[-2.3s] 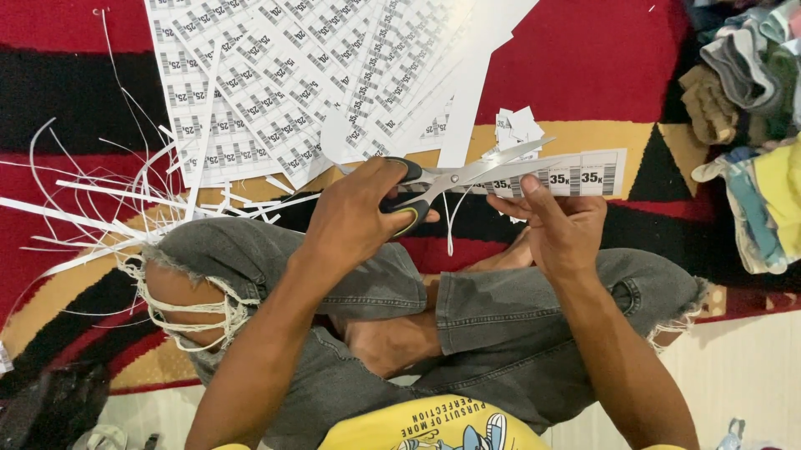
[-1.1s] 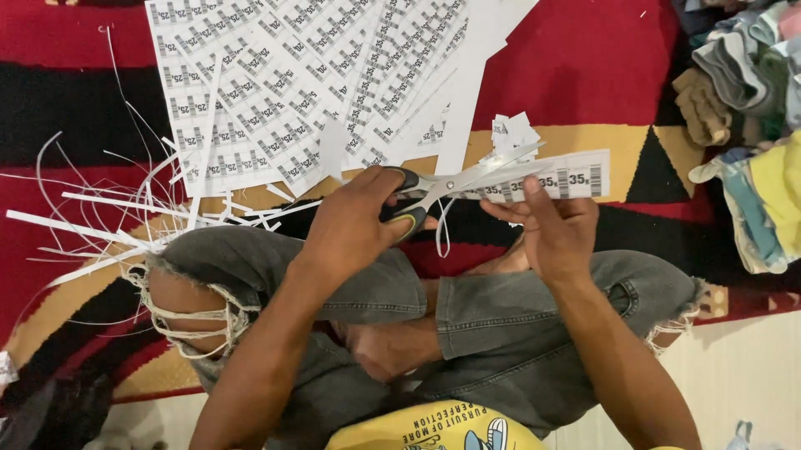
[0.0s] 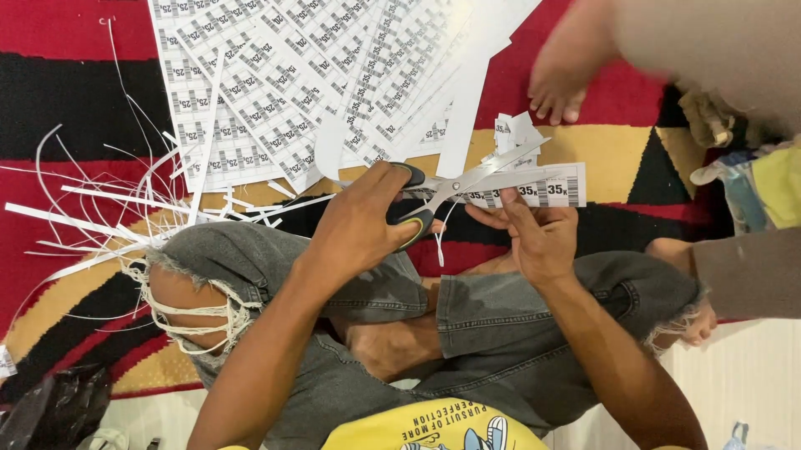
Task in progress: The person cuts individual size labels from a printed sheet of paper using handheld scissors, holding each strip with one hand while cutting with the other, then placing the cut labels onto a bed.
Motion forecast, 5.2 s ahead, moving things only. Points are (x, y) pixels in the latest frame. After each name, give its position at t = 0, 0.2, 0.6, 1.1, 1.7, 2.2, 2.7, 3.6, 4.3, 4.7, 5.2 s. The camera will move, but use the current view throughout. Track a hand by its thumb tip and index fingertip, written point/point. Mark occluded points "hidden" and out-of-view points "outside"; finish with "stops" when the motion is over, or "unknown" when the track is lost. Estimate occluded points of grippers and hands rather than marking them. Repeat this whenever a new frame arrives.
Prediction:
strip of printed 35 labels: (476, 193) (476, 193) (477, 193) (476, 194) (469, 192) (461, 197) (460, 198) (458, 196) (458, 195) (458, 195) (433, 195)
right hand: (507, 198)/(510, 177) (509, 195)/(512, 173) (509, 195)/(509, 175) (509, 193)/(508, 176) (537, 187)/(544, 174) (518, 194)/(526, 176) (518, 193)/(527, 176) (519, 191)/(527, 177) (518, 189)/(526, 178) (519, 189)/(527, 178) (505, 199)/(512, 186)

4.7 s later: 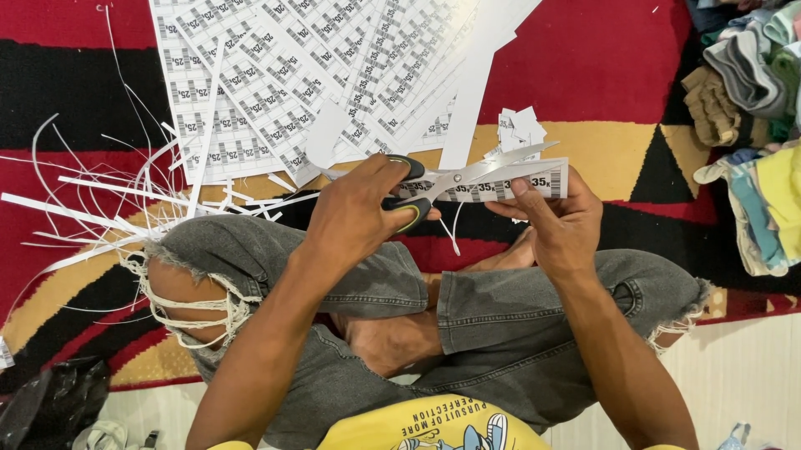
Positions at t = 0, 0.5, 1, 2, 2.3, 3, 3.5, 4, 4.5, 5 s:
strip of printed 35 labels: (461, 189) (435, 188) (436, 188) (434, 188) (434, 189) (426, 195) stops
left hand: (424, 211)/(410, 178) (425, 221)/(416, 171) (423, 221)/(416, 173) (430, 215)/(416, 177) (428, 214)/(416, 179) (429, 226)/(419, 175) (428, 226)/(418, 175) (427, 223)/(417, 174) stops
right hand: (522, 183)/(531, 172) (508, 194)/(516, 181) (506, 194)/(515, 178) (505, 192)/(513, 175) (505, 191)/(512, 174) (493, 197)/(502, 182) (491, 195)/(498, 181) (496, 193)/(505, 176) stops

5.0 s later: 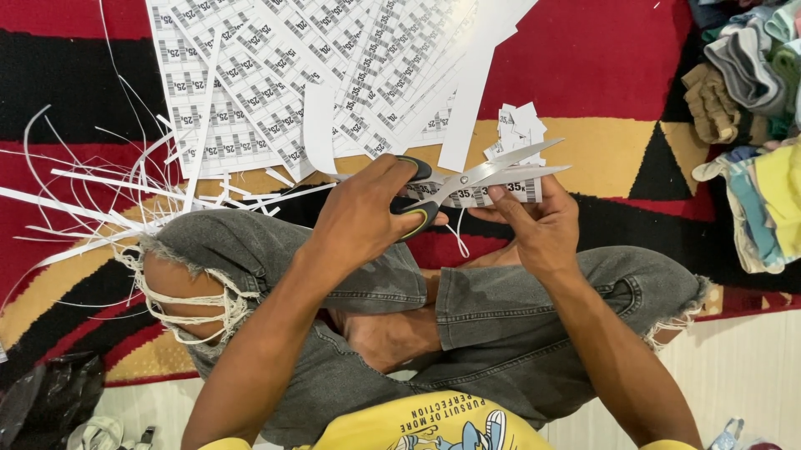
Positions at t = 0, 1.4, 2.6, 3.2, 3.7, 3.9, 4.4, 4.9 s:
scissors with black and yellow handles: (463, 179) (463, 179) (464, 181) (449, 195) (448, 284) (457, 261) (453, 267) (429, 255)
strip of printed 35 labels: (428, 190) (429, 190) (431, 191) (473, 175) (532, 158) (556, 156) (579, 138) (601, 133)
left hand: (430, 216)/(418, 179) (430, 216)/(419, 182) (426, 214)/(417, 192) (432, 237)/(415, 205) (428, 301)/(428, 284) (428, 279)/(429, 266) (421, 281)/(425, 260) (385, 274)/(389, 258)
right hand: (495, 192)/(505, 175) (494, 189)/(504, 172) (496, 186)/(504, 170) (547, 168)/(559, 157) (646, 149)/(644, 150) (674, 145)/(665, 143) (691, 150)/(688, 146) (733, 150)/(723, 152)

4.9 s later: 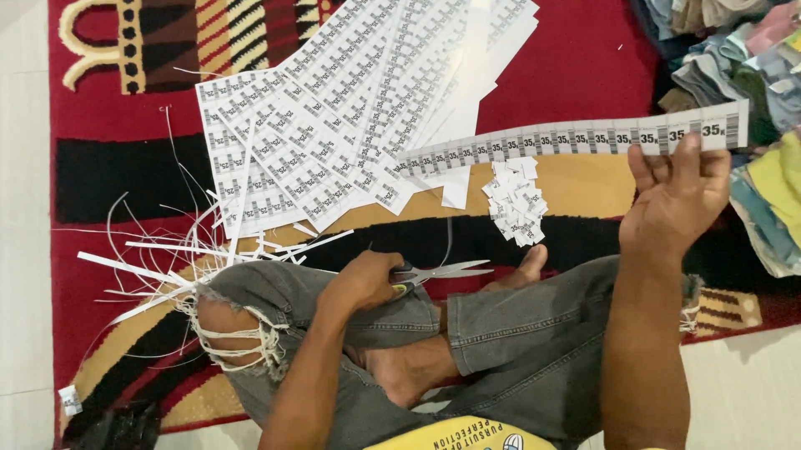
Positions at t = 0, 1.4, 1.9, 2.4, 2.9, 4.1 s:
scissors with black and yellow handles: (433, 273) (138, 298) (334, 226) (394, 177) (413, 172) (458, 205)
strip of printed 35 labels: (569, 140) (543, 165) (484, 186) (502, 175) (508, 214) (557, 197)
left hand: (391, 291)/(396, 277) (159, 327)/(127, 328) (325, 244)/(304, 236) (418, 209)/(402, 197) (437, 228)/(426, 212) (467, 258)/(443, 237)
right hand: (695, 137)/(693, 141) (633, 153)/(644, 122) (474, 184)/(476, 155) (494, 222)/(493, 186) (450, 230)/(458, 211) (488, 181)/(498, 166)

